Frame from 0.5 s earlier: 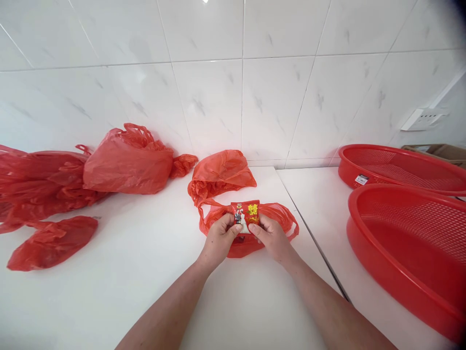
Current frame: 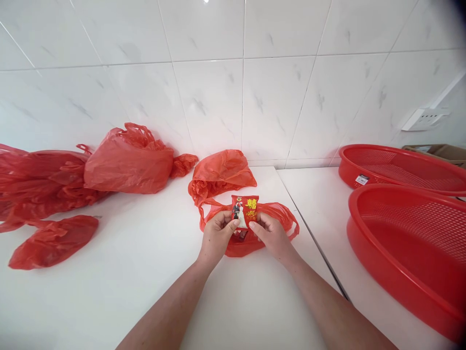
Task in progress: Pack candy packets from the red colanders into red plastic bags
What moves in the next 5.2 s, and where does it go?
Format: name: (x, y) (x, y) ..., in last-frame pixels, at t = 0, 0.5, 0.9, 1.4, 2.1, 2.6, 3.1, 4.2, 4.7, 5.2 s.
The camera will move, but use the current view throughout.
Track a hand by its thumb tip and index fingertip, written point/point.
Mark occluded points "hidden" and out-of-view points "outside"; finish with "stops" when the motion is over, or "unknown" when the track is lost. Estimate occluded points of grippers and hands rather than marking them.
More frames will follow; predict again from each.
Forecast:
red candy packet with gold lettering: (245, 211) (250, 211) (245, 208) (245, 211) (241, 213) (243, 220) (242, 221) (242, 226) stops
left hand: (240, 220)/(240, 217) (237, 220)/(238, 227) (234, 217)/(234, 224) (236, 218)/(237, 219) (236, 219)/(236, 218) (240, 222)/(240, 221) (242, 224)/(242, 223) (244, 226)/(244, 223) (241, 222)/(239, 219) (234, 218)/(234, 223)
right hand: (250, 222)/(253, 229) (253, 220)/(252, 225) (251, 222)/(254, 229) (252, 225)/(262, 231) (250, 228)/(259, 233) (246, 228)/(248, 230) (245, 230)/(243, 228) (245, 232)/(244, 231) (246, 230)/(244, 231) (243, 235)/(240, 229)

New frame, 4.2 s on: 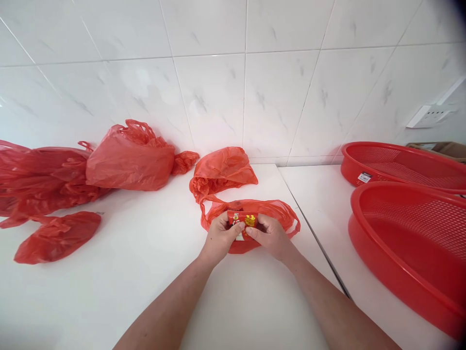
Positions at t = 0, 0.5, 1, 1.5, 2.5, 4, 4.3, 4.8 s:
red candy packet with gold lettering: (244, 223) (244, 220) (242, 222) (246, 223) (251, 211) (249, 216) stops
left hand: (245, 223)/(245, 220) (243, 219)/(241, 216) (236, 215)/(236, 220) (238, 215)/(236, 218) (244, 222)/(244, 221) (244, 222)/(242, 224) (247, 225)/(243, 218) (241, 223)/(241, 225)
right hand: (247, 229)/(245, 227) (248, 226)/(246, 228) (244, 232)/(242, 226) (245, 231)/(241, 229) (248, 226)/(250, 233) (247, 226)/(247, 227) (252, 219)/(254, 217) (256, 216)/(258, 216)

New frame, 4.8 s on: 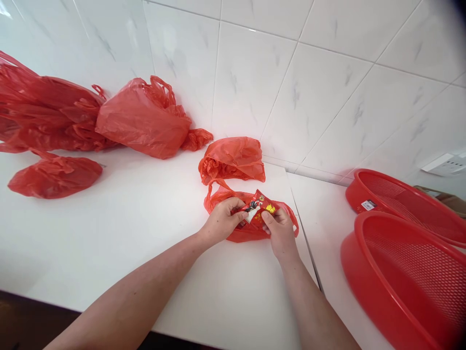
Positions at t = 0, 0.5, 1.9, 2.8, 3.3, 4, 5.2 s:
red plastic bag with candy: (250, 226) (250, 226) (250, 226) (250, 226) (250, 226) (246, 217) (248, 214)
left hand: (247, 213)/(245, 215) (253, 218)/(250, 208) (245, 218)/(247, 219) (245, 208)/(238, 210) (252, 217)/(250, 207) (221, 191)/(214, 176) (209, 181)/(213, 189)
right hand: (263, 211)/(263, 211) (261, 211)/(260, 215) (253, 218)/(254, 220) (255, 219)/(251, 214) (257, 217)/(255, 214) (274, 217)/(270, 212) (294, 216)/(296, 224)

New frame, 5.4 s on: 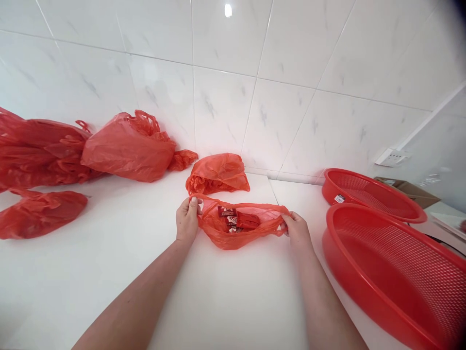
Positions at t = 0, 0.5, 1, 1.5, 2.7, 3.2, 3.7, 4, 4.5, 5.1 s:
red candy packet with gold lettering: (249, 222) (246, 222) (251, 216) (254, 217) (243, 215) (238, 219) (238, 221) (254, 212) (251, 219) (251, 227)
left hand: (195, 198)/(201, 205) (203, 201)/(209, 208) (202, 201)/(209, 209) (231, 221)/(233, 209) (239, 221)/(233, 209) (238, 216)/(230, 204) (237, 219)/(232, 207) (233, 221)/(229, 201) (216, 207)/(214, 191) (205, 203)/(196, 188)
right hand: (280, 213)/(282, 219) (252, 221)/(243, 215) (253, 219)/(248, 209) (256, 215)/(255, 209) (242, 226)/(238, 220) (239, 233)/(237, 230) (238, 230)/(234, 227) (255, 218)/(254, 214) (258, 224)/(254, 213) (275, 213)/(277, 209)

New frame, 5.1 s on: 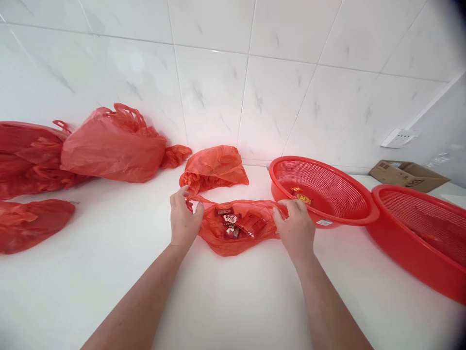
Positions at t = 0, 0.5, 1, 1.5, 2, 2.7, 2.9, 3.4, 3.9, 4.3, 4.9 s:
red plastic bag with candy: (234, 227) (236, 226) (255, 223) (259, 235) (278, 261) (261, 253) (256, 252) (253, 253) (255, 252) (247, 228) (254, 244)
left hand: (200, 203)/(189, 187) (193, 202)/(193, 204) (181, 175)/(178, 178) (177, 165)/(175, 164) (260, 205)/(254, 205) (252, 226)/(258, 229) (237, 220)/(244, 224) (249, 227)/(252, 232) (244, 223)/(248, 230) (204, 197)/(206, 201) (254, 245)/(244, 201)
right hand: (277, 208)/(278, 204) (277, 229)/(282, 232) (335, 210)/(326, 201) (328, 207)/(330, 205) (300, 205)/(281, 222) (266, 214)/(259, 221) (268, 216)/(254, 230) (263, 226)/(251, 215) (268, 213)/(268, 208) (276, 212)/(278, 207) (254, 220)/(253, 215)

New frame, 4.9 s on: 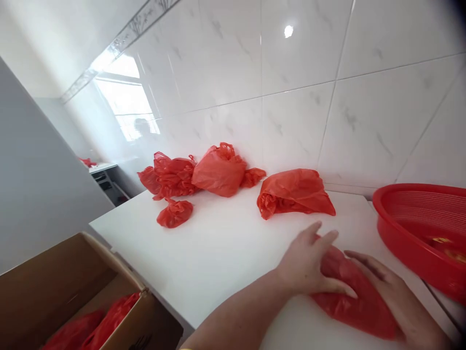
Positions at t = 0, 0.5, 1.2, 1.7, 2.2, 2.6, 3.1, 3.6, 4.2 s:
red plastic bag with candy: (355, 295) (259, 242) (195, 222) stops
bundle of red plastic bags: (294, 193) (294, 193) (294, 193) (299, 196) (295, 193) (301, 194) (284, 188) (289, 192) (289, 192)
empty red plastic bag: hidden hidden hidden hidden (295, 223) (307, 232) (359, 317) (329, 276) (329, 241)
left hand: (356, 296)/(337, 232) (253, 231)/(264, 226) (277, 225)/(276, 212) (295, 243)/(298, 242) (293, 212)/(288, 202) (276, 209)/(279, 194) (287, 210)/(283, 199) (333, 267)/(331, 243) (301, 226)/(297, 229)
right hand: (352, 262)/(347, 255) (345, 262)/(338, 258) (340, 264)/(332, 262) (301, 225)/(302, 215) (298, 235)/(292, 234) (332, 258)/(330, 258) (390, 272)/(401, 293) (373, 243)/(370, 247) (384, 253)/(382, 256)

